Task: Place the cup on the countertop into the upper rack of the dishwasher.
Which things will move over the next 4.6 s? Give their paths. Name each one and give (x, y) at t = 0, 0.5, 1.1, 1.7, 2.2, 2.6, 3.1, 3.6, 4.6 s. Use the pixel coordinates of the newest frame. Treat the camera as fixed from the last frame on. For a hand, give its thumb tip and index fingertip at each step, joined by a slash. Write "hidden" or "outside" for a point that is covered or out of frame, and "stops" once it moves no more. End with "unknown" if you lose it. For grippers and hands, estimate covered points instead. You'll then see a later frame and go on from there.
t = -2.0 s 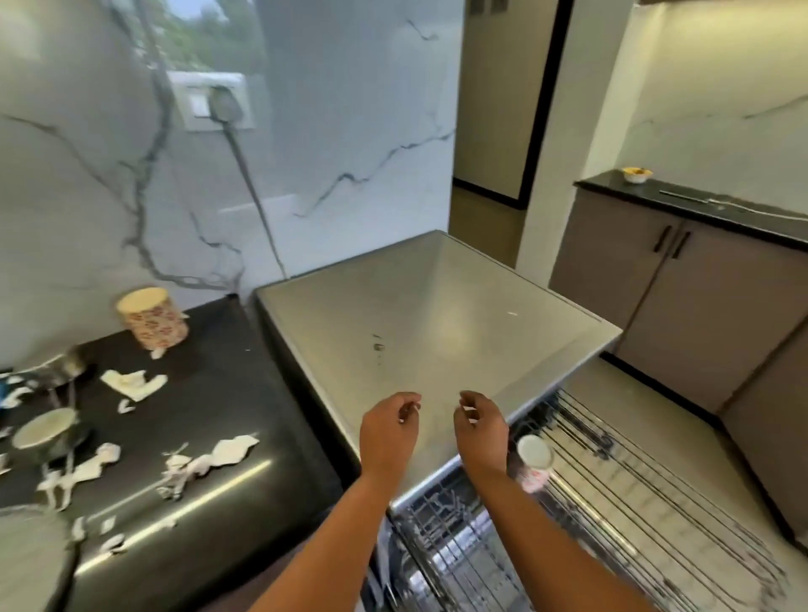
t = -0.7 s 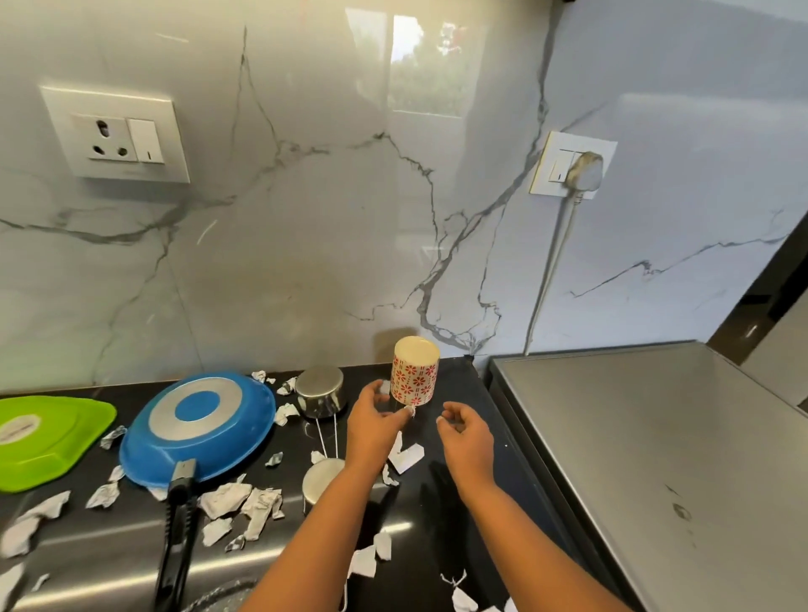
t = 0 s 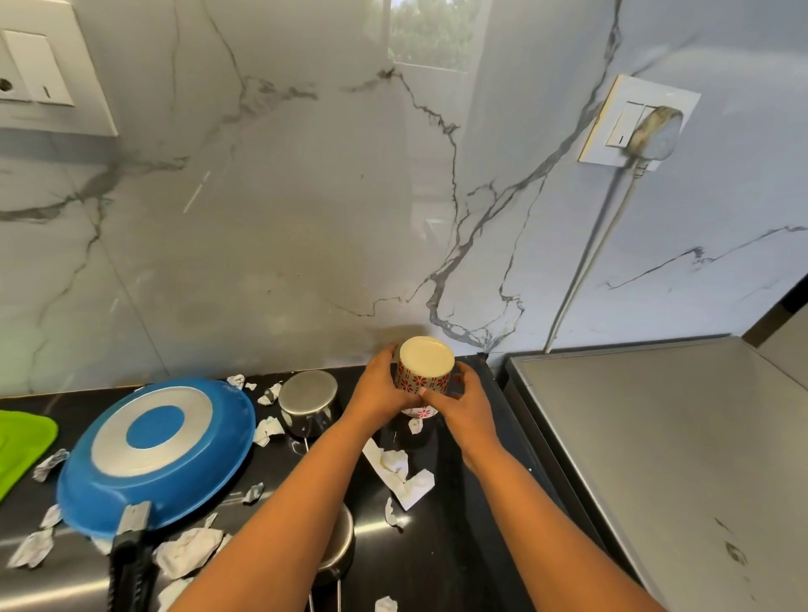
red floral patterned mug: (424, 372) (427, 376) (534, 433) outside outside outside outside outside outside
left hand: (429, 397)/(403, 344) (427, 395)/(410, 350) (543, 462)/(522, 396) outside outside outside outside outside outside
right hand: (420, 392)/(448, 361) (417, 394)/(442, 357) (540, 460)/(568, 413) outside outside outside outside outside outside

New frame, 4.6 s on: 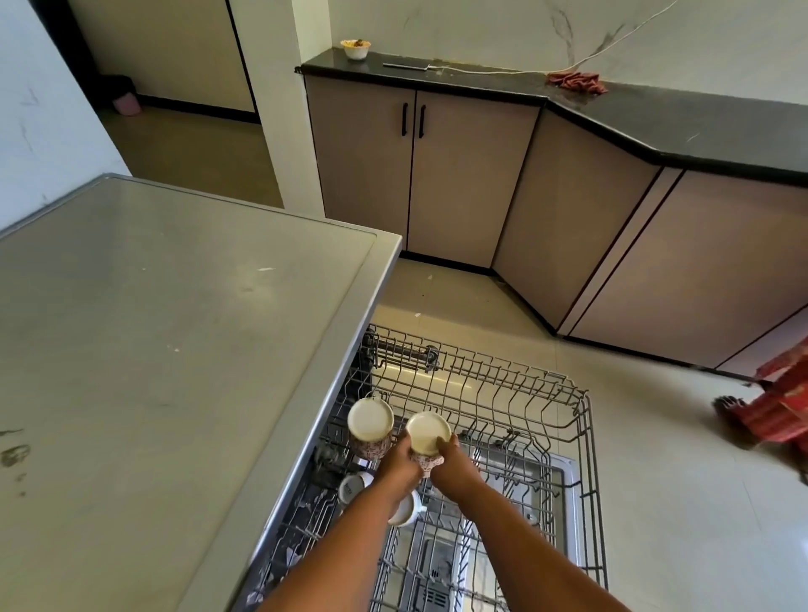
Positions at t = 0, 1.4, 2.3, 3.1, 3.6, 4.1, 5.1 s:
red floral patterned mug: (428, 438) (422, 458) (419, 440) (419, 438) (417, 437) (414, 453) (411, 465)
left hand: (413, 470)/(418, 434) (407, 494)/(404, 454) (412, 476)/(403, 437) (408, 471)/(394, 428) (406, 471)/(385, 426) (411, 502)/(387, 453) (403, 513)/(383, 466)
right hand: (432, 466)/(438, 437) (438, 512)/(433, 452) (433, 464)/(435, 434) (427, 467)/(429, 431) (430, 477)/(431, 424) (420, 502)/(426, 444) (425, 514)/(428, 456)

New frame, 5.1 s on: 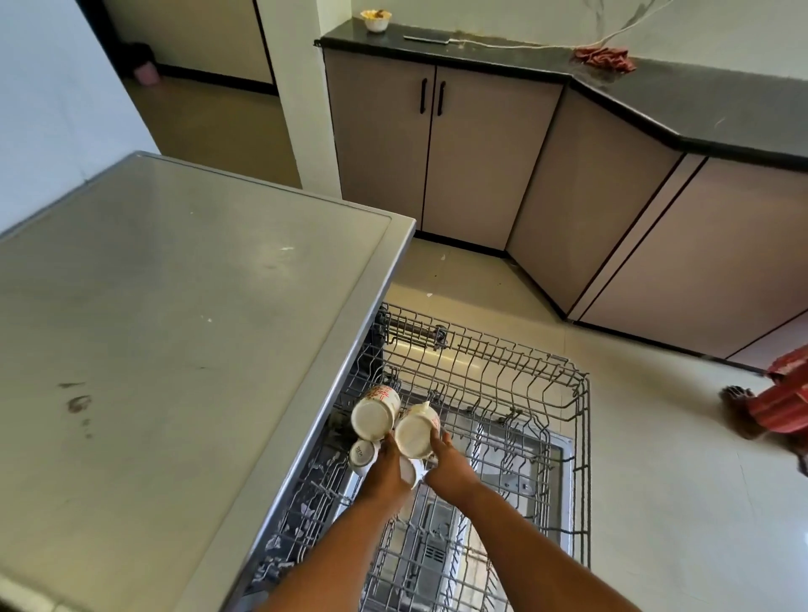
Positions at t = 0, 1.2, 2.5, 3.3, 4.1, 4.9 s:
small steel measuring cup: hidden hidden hidden (69, 574) (480, 463) (470, 441)
left hand: (407, 473)/(391, 432) outside outside (158, 602)/(99, 481) (477, 492)/(462, 436) (461, 456)/(454, 419)
right hand: (427, 475)/(432, 425) outside outside outside (472, 542)/(474, 540) (453, 499)/(456, 500)

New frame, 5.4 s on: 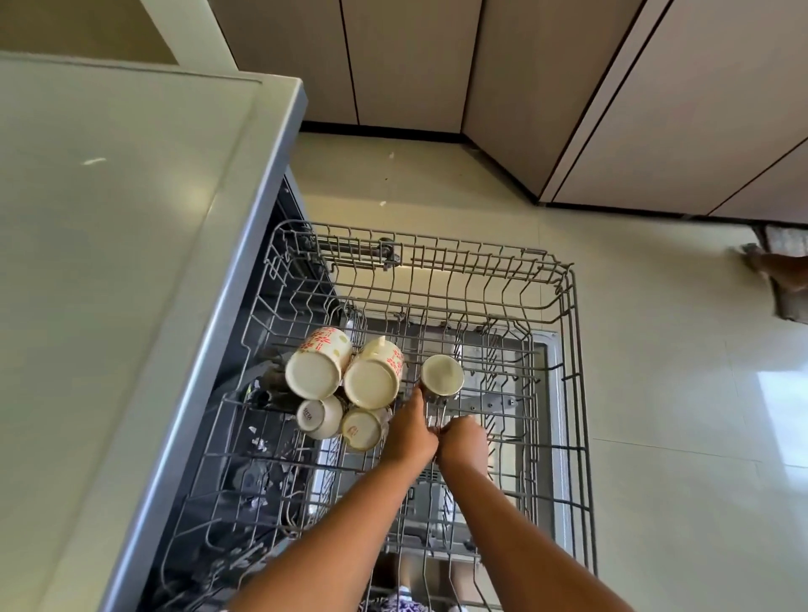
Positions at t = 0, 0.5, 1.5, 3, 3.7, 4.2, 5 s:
left hand: (427, 430)/(416, 383) (421, 456)/(414, 406) outside unknown
right hand: (442, 439)/(439, 446) (435, 459)/(444, 466) outside unknown

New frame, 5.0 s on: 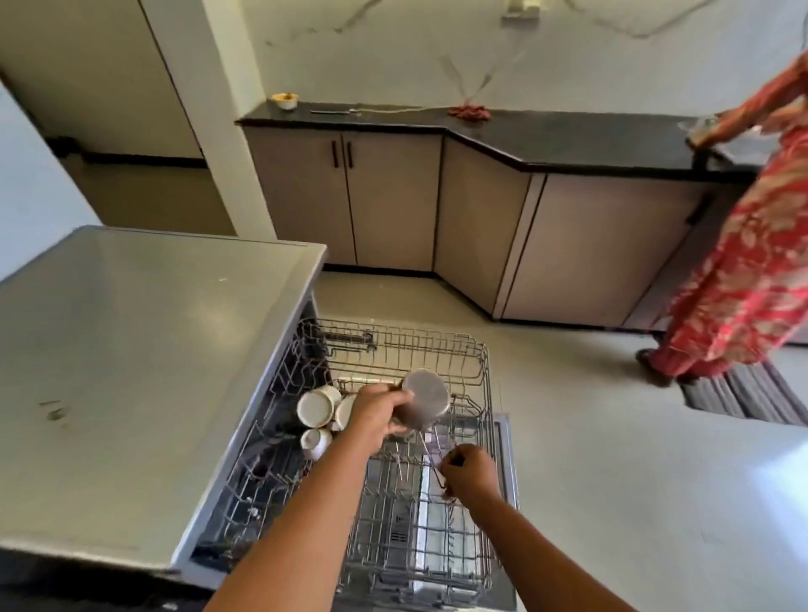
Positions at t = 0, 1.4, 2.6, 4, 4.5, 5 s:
larger steel measuring cup: (423, 397) (442, 421) stops
left hand: (415, 399)/(408, 397) (419, 421)/(423, 414) (386, 504)/(382, 487) outside outside (330, 537)/(301, 538)
right hand: (447, 471)/(445, 472) (453, 473)/(442, 468) (457, 486)/(449, 493) outside outside (432, 455)/(426, 445)

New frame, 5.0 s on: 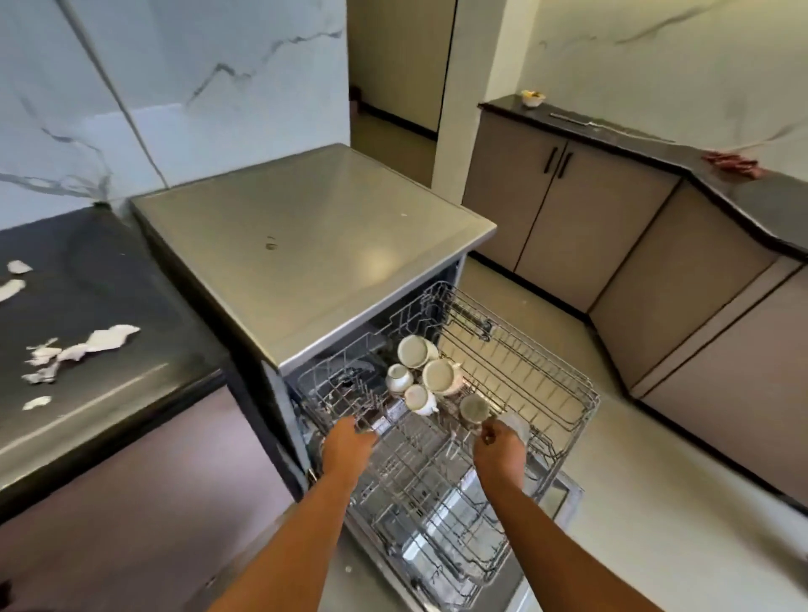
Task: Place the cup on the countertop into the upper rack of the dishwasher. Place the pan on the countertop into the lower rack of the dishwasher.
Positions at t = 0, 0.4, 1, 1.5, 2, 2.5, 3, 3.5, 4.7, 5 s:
upper wire dishwasher rack: (442, 423) (450, 421) (454, 422) (419, 387) (396, 364) (380, 356) (372, 363) (380, 340) stops
left hand: (375, 433)/(356, 421) (395, 459)/(364, 453) (376, 470)/(380, 475) (328, 405)/(325, 423) (338, 415)/(340, 426) (358, 389)/(356, 399) (361, 396)/(355, 357) (365, 412)/(357, 388) outside outside
right hand: (487, 435)/(487, 425) (541, 456)/(567, 450) (542, 473)/(540, 478) (488, 424)/(480, 419) (433, 380)/(437, 373) (398, 355)/(398, 353) (387, 348)/(387, 334) (403, 415)/(415, 385) (269, 426)/(292, 376) (120, 399)/(143, 356)

